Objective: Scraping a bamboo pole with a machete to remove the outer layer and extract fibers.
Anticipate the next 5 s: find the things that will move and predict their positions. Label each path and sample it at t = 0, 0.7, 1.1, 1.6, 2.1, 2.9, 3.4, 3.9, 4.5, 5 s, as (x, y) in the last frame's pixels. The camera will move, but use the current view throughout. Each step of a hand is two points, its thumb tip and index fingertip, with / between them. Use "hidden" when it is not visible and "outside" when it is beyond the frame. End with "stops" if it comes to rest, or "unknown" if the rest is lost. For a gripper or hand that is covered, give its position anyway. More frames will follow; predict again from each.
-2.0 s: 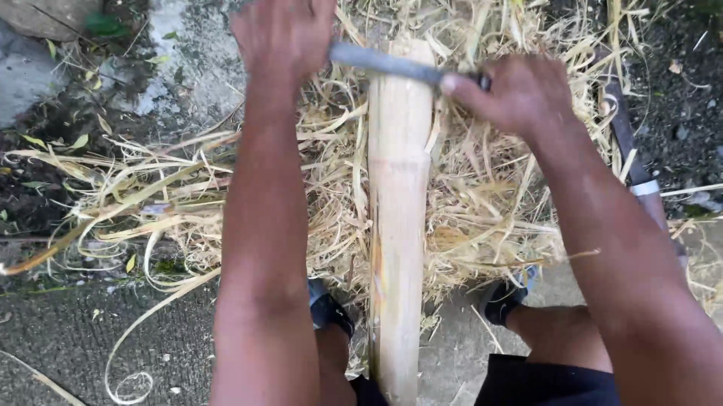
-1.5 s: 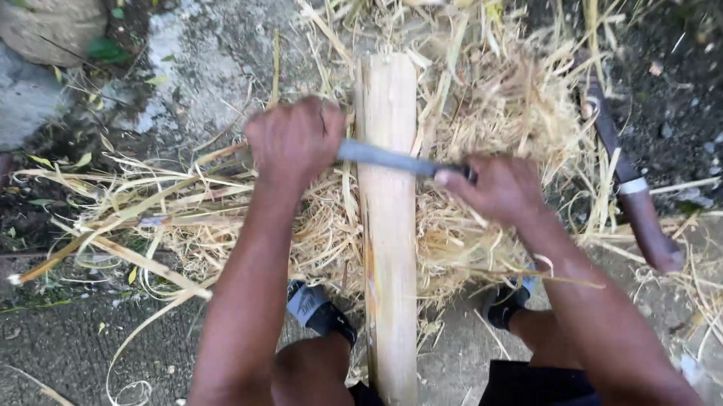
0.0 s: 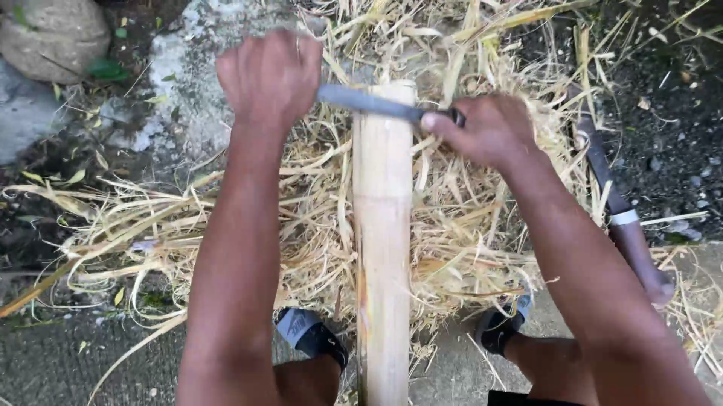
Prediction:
machete with curved steel blade and black handle: (378, 105) (392, 184) (418, 263) (402, 238) (373, 74) (432, 142) (470, 141) (461, 165) (497, 184) (455, 230)
pale shaved bamboo pole: (384, 254) (384, 254) (384, 254) (384, 254) (384, 254) (376, 264) (348, 278) (374, 275) (415, 271) (422, 263)
left hand: (308, 38)/(293, 57) (317, 139)/(312, 153) (364, 212)/(331, 187) (344, 173)/(296, 132) unknown
right hand: (425, 125)/(470, 140) (431, 196)/(472, 201) (459, 278)/(492, 284) (447, 251)/(486, 258) (420, 98)/(469, 101) (483, 229)/(484, 222) (487, 235)/(486, 226) (501, 255)/(503, 249) (515, 248)/(520, 249) (483, 297)/(490, 290)

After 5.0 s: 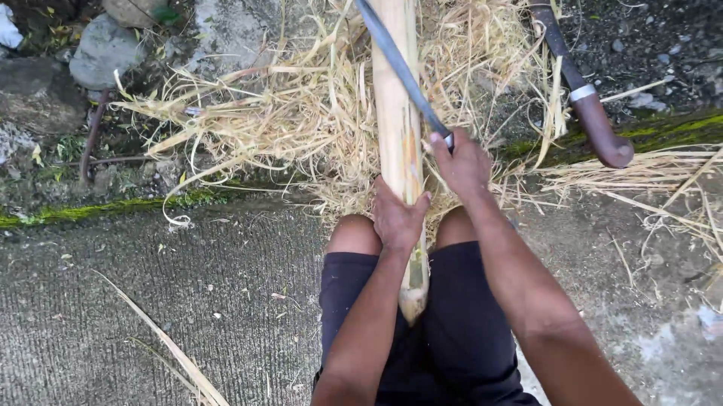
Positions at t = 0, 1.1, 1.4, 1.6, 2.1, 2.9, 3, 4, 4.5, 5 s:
machete with curved steel blade and black handle: (408, 81) (399, 135) (398, 126) (402, 89) (402, 124) (406, 131) (407, 134) (413, 169) (411, 91) (416, 33)
pale shaved bamboo pole: (400, 135) (397, 161) (393, 139) stops
left hand: (428, 196)/(378, 177) (421, 215)/(386, 193) (375, 133)/(371, 99) (337, 77)/(340, 35) (348, 117)/(338, 74) (355, 130)/(344, 88) (357, 130)/(346, 89) (367, 176)/(349, 126) (360, 97)/(346, 45) (347, 54)/(338, 46)
right hand: (435, 137)/(449, 142) (423, 189)/(443, 179) (430, 162)/(448, 165) (437, 110)/(461, 115) (452, 145)/(463, 153) (455, 148)/(463, 156) (454, 149)/(464, 159) (461, 190)/(464, 184) (463, 109)/(470, 114) unknown

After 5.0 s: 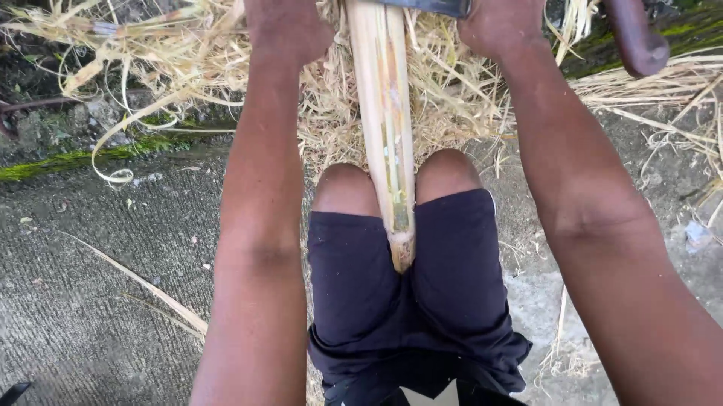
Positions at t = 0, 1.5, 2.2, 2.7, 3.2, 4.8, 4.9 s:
machete with curved steel blade and black handle: (412, 2) (398, 74) (426, 133) (401, 13) outside outside outside
left hand: (318, 36)/(302, 20) (334, 97)/(312, 26) (362, 146)/(353, 91) outside outside unknown

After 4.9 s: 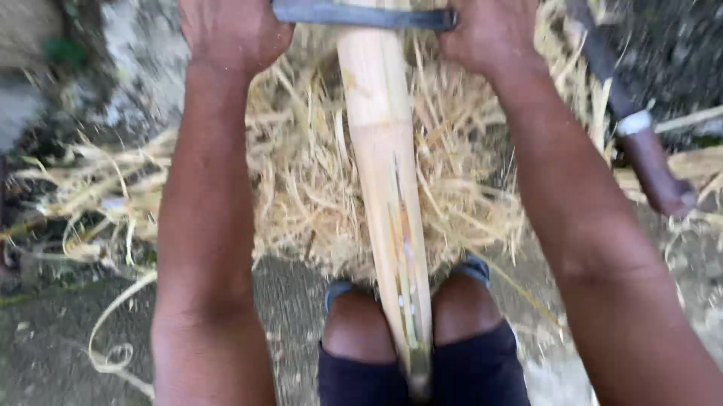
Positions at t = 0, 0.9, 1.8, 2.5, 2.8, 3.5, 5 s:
machete with curved steel blade and black handle: (361, 16) (382, 160) (370, 10) (381, 131) (394, 79) (385, 45) (362, 85)
right hand: (446, 41)/(457, 37) (459, 159)/(464, 160) (451, 47)/(466, 14) (461, 127)/(469, 131) (469, 113)/(483, 100) (468, 48)/(484, 36) (452, 90)/(451, 98)

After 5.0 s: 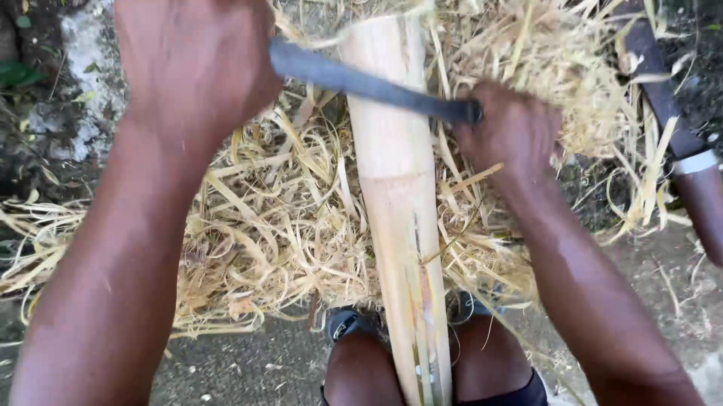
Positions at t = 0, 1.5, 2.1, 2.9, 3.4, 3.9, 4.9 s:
machete with curved steel blade and black handle: (373, 87) (403, 210) (390, 40) (399, 163) (410, 76) (408, 193) (371, 50)
right hand: (476, 93)/(474, 102) (488, 176)/(491, 178) (490, 41)/(506, 34) (491, 152)/(502, 173) (497, 94)/(508, 88) (497, 166)/(510, 183) (479, 65)/(486, 69)

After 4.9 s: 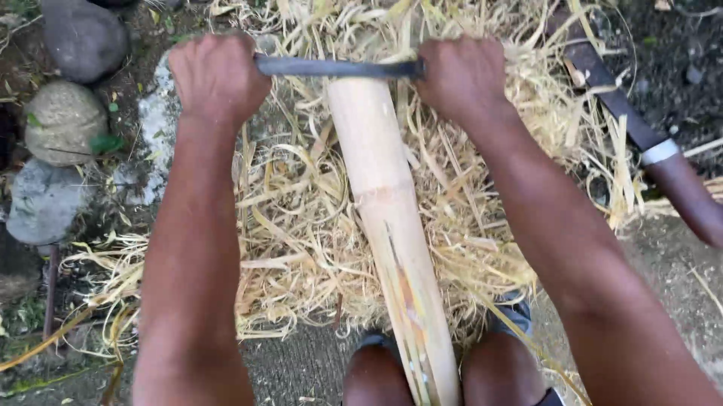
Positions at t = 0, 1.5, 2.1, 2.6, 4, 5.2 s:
machete with curved steel blade and black handle: (339, 69) (361, 103) (328, 85) (349, 104) (391, 195) (353, 19)
left hand: (253, 63)/(248, 65) (269, 116)/(261, 124) (246, 62)/(239, 64) (267, 98)/(263, 104) (307, 190)/(306, 211) (260, 49)/(250, 72)
right hand: (427, 69)/(433, 71) (439, 107)/(455, 116) (415, 53)/(420, 45) (426, 108)/(430, 106) (460, 177)/(471, 177) outside/(455, 3)

